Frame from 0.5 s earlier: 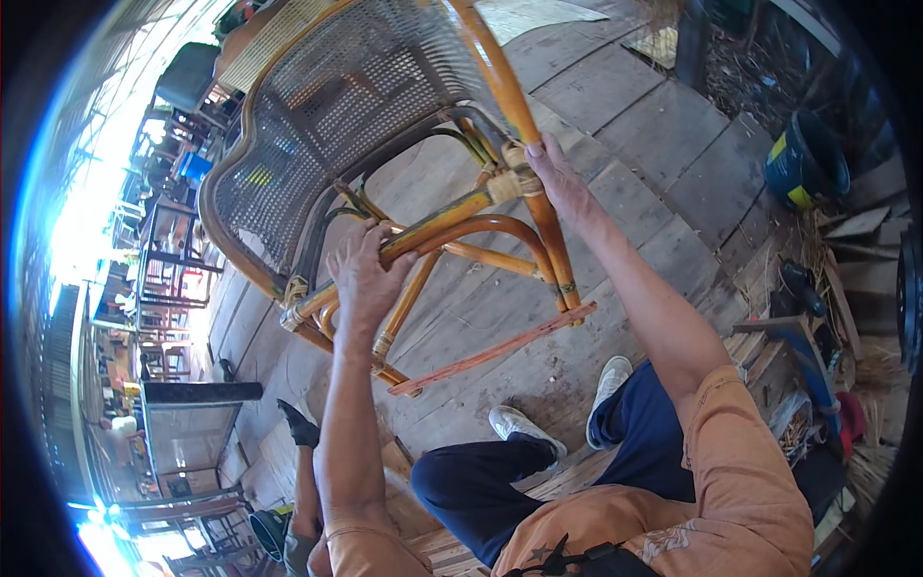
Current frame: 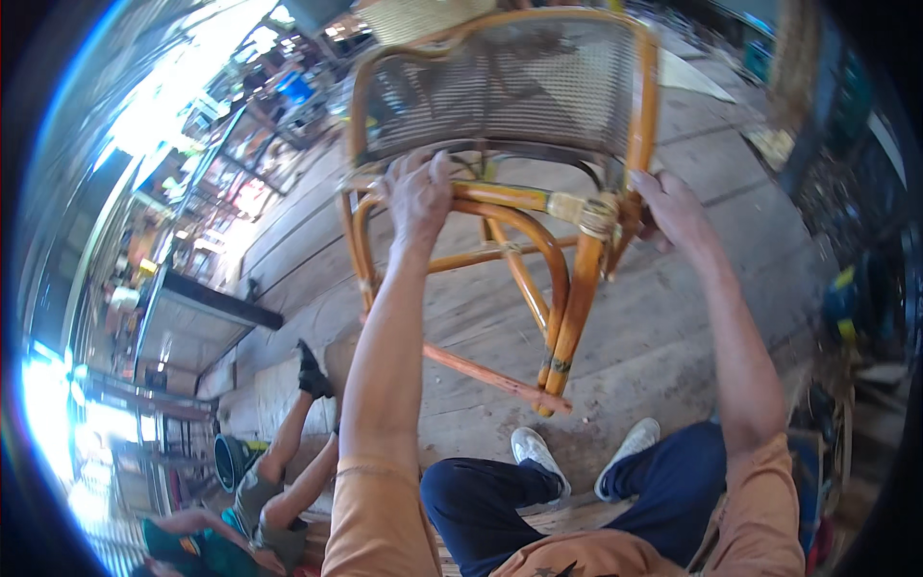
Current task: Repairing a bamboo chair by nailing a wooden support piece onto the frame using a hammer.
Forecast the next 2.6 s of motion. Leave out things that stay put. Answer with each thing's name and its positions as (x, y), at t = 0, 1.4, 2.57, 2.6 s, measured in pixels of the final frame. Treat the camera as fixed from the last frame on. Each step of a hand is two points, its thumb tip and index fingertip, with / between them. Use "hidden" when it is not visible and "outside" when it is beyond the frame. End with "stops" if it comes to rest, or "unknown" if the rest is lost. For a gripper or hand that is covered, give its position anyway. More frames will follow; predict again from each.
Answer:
bamboo chair with woven cane seat and back: (502, 195) (601, 216) stops
left hand: (446, 161)/(440, 163) (423, 434)/(424, 432) (572, 437)/(540, 405) (572, 437)/(540, 407)
right hand: (633, 174)/(642, 199) (713, 423)/(717, 419) (700, 539)/(710, 529) (699, 544)/(707, 536)

